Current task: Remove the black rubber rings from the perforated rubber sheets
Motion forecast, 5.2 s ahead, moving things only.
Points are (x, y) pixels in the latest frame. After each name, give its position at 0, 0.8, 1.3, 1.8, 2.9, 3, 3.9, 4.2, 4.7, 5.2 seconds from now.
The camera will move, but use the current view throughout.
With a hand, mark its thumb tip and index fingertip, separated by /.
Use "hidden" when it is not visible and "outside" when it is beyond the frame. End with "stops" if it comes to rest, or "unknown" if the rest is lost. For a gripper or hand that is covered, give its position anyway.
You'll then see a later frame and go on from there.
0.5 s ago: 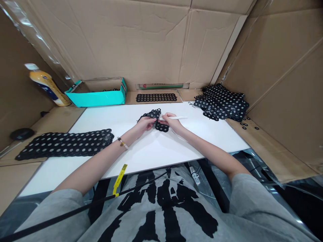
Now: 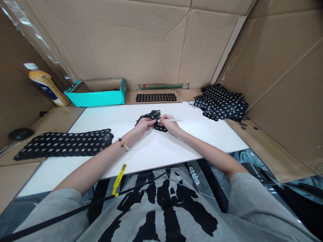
left hand: (157, 121)/(152, 124) (155, 116)/(153, 117) (156, 117)/(154, 116) (153, 115)/(150, 115) (156, 117)/(154, 121) (156, 117)/(154, 121) (156, 118)/(153, 123) stops

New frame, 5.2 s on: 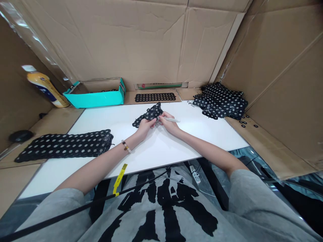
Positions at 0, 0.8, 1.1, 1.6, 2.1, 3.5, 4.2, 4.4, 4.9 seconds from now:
white pen-like tool: (170, 119) (173, 117) (173, 117) (170, 120) (176, 115) (170, 120) (175, 116) (174, 116) (172, 119)
right hand: (159, 116)/(161, 120) (161, 112)/(164, 116) (161, 114)/(163, 118) (160, 118)/(163, 121) (164, 112)/(168, 116) (161, 117)/(164, 121) (161, 114)/(166, 118) (161, 115)/(166, 119) (160, 117)/(163, 120)

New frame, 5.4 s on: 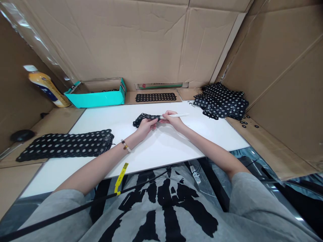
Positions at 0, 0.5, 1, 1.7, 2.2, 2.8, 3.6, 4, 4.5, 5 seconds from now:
black perforated rubber sheet: (147, 118) (146, 117) (146, 118) (145, 117) (157, 120) (163, 127) (144, 130) (141, 132) (142, 131) (144, 131)
left hand: (160, 120)/(158, 121) (159, 119)/(158, 121) (158, 120)/(155, 123) (155, 116)/(154, 117) (170, 144)/(170, 142) (159, 133)/(160, 126) (141, 112)/(142, 111) (161, 122)/(160, 120) (146, 115)/(148, 113) unknown
right hand: (161, 115)/(165, 118) (161, 115)/(167, 117) (161, 117)/(163, 121) (173, 115)/(174, 108) (166, 114)/(165, 115) (169, 110)/(167, 114) (167, 119)/(168, 118) (159, 123)/(160, 124) (159, 120)/(161, 122) (163, 118)/(165, 119)

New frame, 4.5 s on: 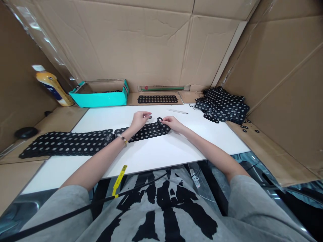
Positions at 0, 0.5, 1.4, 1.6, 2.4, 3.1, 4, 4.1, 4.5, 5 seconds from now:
small black rubber ring: (150, 117) (146, 115) (137, 109) stops
small black rubber ring: hidden hidden (159, 121) (154, 119) (127, 111) stops
small black rubber ring: hidden hidden hidden hidden hidden hidden (155, 120) (146, 114) (137, 110) (132, 115)
right hand: (160, 122)/(162, 124) (164, 120)/(166, 121) (160, 123)/(162, 125) (160, 123)/(162, 124) (161, 122)/(165, 124) (160, 123)/(163, 126) (160, 126)/(163, 125) (160, 126)/(163, 124) (160, 126)/(163, 124) (163, 123)/(157, 117)

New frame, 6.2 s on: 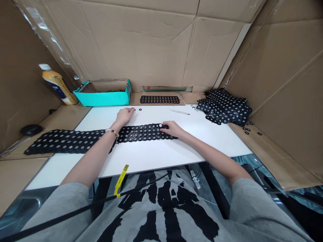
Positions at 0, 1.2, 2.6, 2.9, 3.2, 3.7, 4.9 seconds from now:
left hand: (134, 109)/(134, 113) (133, 112)/(132, 111) (132, 111)/(131, 110) (138, 112)/(139, 110) (158, 131)/(155, 129) (145, 120)/(143, 120) (155, 130)/(152, 128)

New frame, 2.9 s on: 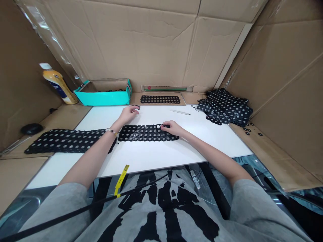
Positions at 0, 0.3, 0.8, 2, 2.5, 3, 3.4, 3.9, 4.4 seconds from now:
black perforated rubber sheet: (149, 133) (150, 135) (150, 133) (152, 135) (152, 133) (152, 133) (153, 132) (159, 134) (160, 134)
left hand: (139, 112)/(140, 110) (159, 131)/(155, 129) (145, 120)/(144, 119) (156, 130)/(153, 128) (149, 125)/(151, 123) (128, 110)/(127, 104) (148, 124)/(149, 124) (156, 126)/(155, 124) (155, 124)/(154, 125)

